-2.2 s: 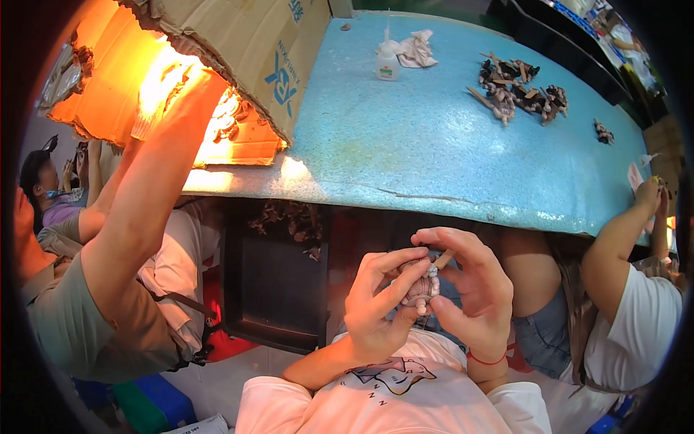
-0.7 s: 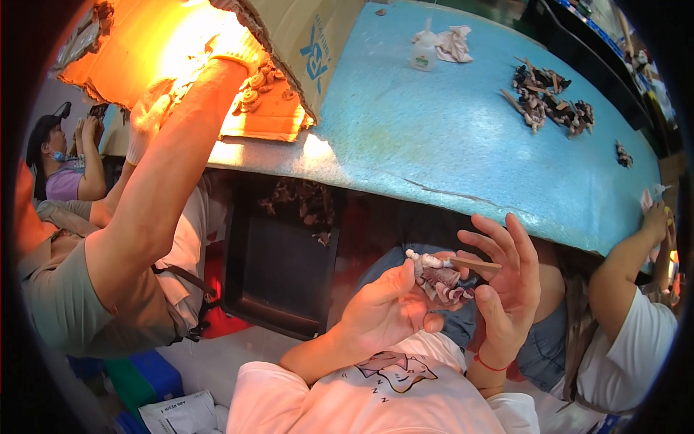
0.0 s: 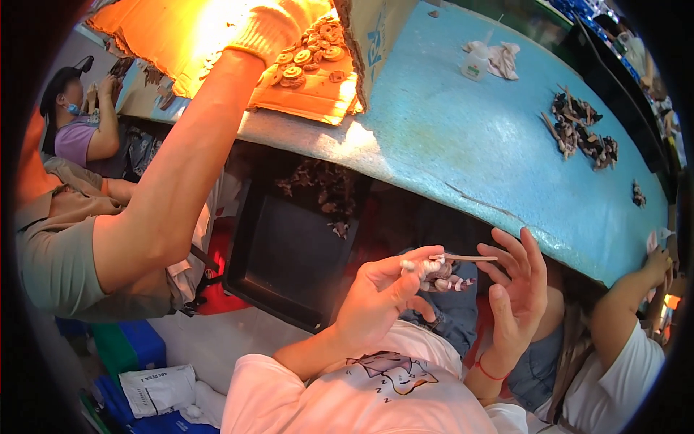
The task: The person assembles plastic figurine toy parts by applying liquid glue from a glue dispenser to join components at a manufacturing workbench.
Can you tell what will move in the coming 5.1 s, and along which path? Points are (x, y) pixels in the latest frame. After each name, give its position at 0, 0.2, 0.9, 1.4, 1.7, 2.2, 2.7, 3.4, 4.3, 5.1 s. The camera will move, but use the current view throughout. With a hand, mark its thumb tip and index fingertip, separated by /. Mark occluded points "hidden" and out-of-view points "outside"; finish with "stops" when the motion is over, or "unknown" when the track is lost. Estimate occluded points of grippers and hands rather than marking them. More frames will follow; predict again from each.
brown barrel figurine with sword: (436, 273) (418, 278) (412, 290) (418, 295) (418, 296) (421, 301) (415, 276) (386, 266) (314, 225) (314, 224)
left hand: (410, 274)/(440, 250) (423, 303)/(428, 254) (417, 306)/(411, 257) (413, 312)/(420, 267) (412, 311)/(422, 269) (410, 313)/(423, 274) (398, 285)/(425, 252) (351, 244)/(392, 250) (316, 224)/(312, 223) (360, 267)/(360, 245)

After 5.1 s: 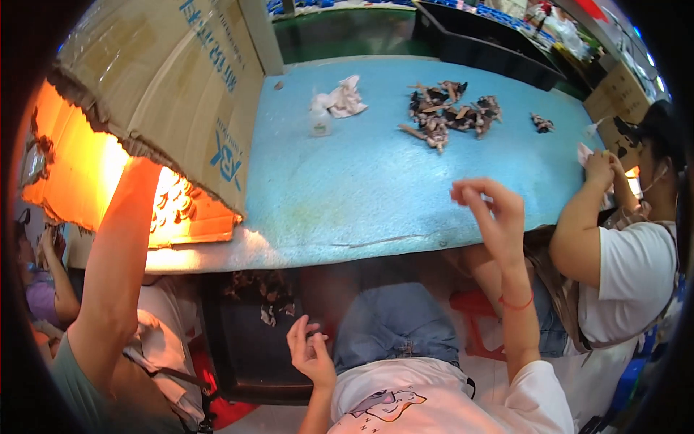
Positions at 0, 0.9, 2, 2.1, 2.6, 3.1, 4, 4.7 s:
brown barrel figurine with sword: (434, 131) (402, 265) (309, 316) (309, 320) (306, 330) (301, 332) stops
white glue bottle with long nozzle: (320, 122) (320, 122) (354, 164) (386, 216) (426, 345) (414, 365) (405, 372) (411, 368)
left hand: (314, 336)/(304, 319) (378, 283)/(362, 236) (335, 326)/(296, 312) (330, 324)/(293, 321) (322, 327)/(296, 338) (316, 326)/(291, 339) (318, 328)/(296, 340) (320, 332)/(289, 342)
right hand: (461, 197)/(457, 187) (425, 265)/(385, 219) (360, 170)/(356, 157) (395, 225)/(390, 208) (415, 363)/(427, 322) (397, 390)/(415, 340) (387, 381)/(402, 351) (392, 383)/(407, 351)

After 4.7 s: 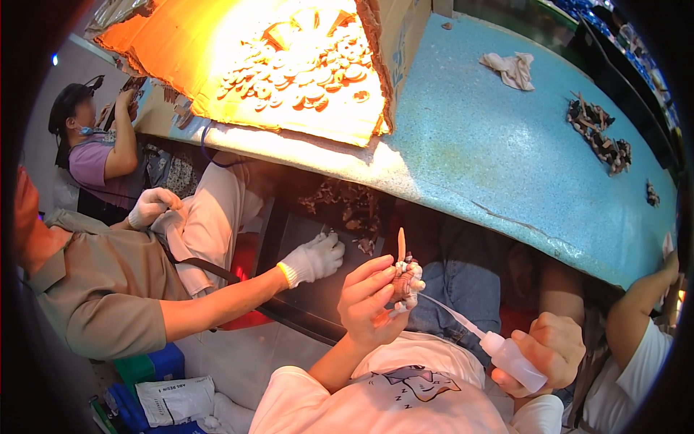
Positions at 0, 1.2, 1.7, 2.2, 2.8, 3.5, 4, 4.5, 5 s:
brown barrel figurine with sword: (404, 284) (412, 296) (411, 294) (411, 296) (410, 298) (411, 298) (411, 299) (411, 293) (414, 294)
white glue bottle with long nozzle: (515, 362) (531, 356) (530, 363) (534, 356) (537, 351) (538, 351) (536, 351) (535, 356) (515, 362)
left hand: (416, 287)/(392, 288) (412, 310)/(394, 291) (415, 308)/(394, 291) (428, 299)/(396, 294) stops
right hand: (477, 369)/(514, 343) (500, 368)/(524, 334) (499, 378)/(526, 340) (498, 380)/(525, 337) (500, 374)/(526, 333) (500, 361)/(526, 332) (501, 360)/(525, 329) (505, 366)/(528, 334) (483, 385)/(513, 338)

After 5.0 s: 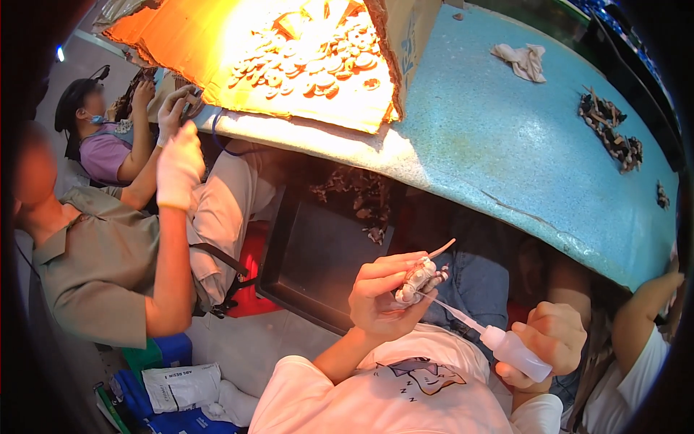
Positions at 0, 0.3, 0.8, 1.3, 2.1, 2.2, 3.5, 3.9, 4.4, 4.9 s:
brown barrel figurine with sword: (419, 281) (421, 281) (419, 281) (417, 281) (418, 283) (418, 282) (399, 260) (363, 252) (338, 252) (317, 262)
white glue bottle with long nozzle: (517, 354) (521, 355) (522, 353) (532, 348) (525, 347) (525, 347) (552, 196) (459, 76) (452, 74) (452, 74)
right hand: (485, 379)/(517, 331) (490, 381)/(519, 334) (486, 368)/(518, 337) (498, 361)/(527, 329) (488, 371)/(523, 329) (490, 372)/(524, 327) (560, 199)/(547, 180) (456, 84)/(461, 67) (398, 128)/(379, 118) (332, 44)/(344, 48)

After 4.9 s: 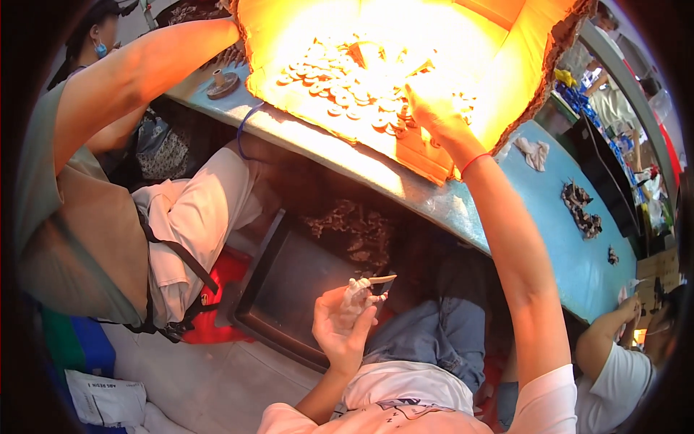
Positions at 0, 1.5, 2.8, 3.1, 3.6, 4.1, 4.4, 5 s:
brown barrel figurine with sword: (359, 296) (485, 294) (497, 290) (497, 289) (500, 293) (517, 305) (517, 310) (536, 310)
left hand: (374, 309)/(347, 292) (474, 299)/(485, 291) (490, 314)/(493, 279) (496, 308)/(493, 272) (499, 310)/(494, 278) (504, 324)/(515, 293) (506, 328)/(518, 298) (522, 332)/(540, 305)
right hand: (404, 90)/(408, 98) (516, 302)/(510, 288) (501, 306)/(518, 285) (501, 307)/(520, 285) (508, 313)/(523, 287) (522, 320)/(533, 286) (523, 324)/(527, 295) (536, 327)/(549, 290)

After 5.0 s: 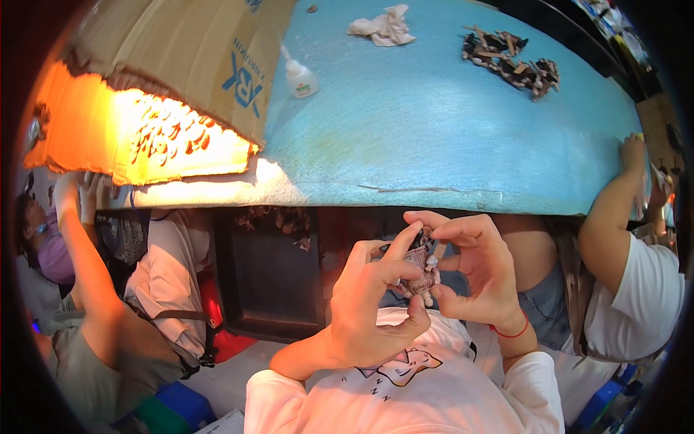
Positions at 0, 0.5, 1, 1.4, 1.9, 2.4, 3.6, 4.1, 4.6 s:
brown barrel figurine with sword: (419, 269) (473, 236) (496, 215) (508, 214) (498, 205) (493, 207) (498, 228) (501, 242) (511, 248)
left hand: (415, 297)/(413, 267) (457, 276)/(470, 202) (480, 258)/(500, 184) (488, 253)/(513, 185) (484, 247)/(475, 169) (479, 253)/(478, 180) (423, 187)/(500, 219) (439, 205)/(492, 234) (495, 270)/(505, 218)
right hand: (433, 289)/(432, 233) (486, 259)/(501, 176) (512, 241)/(510, 162) (518, 235)/(514, 157) (528, 242)/(540, 132) (503, 236)/(516, 149) (497, 259)/(536, 177) (500, 271)/(538, 191) (519, 276)/(546, 200)

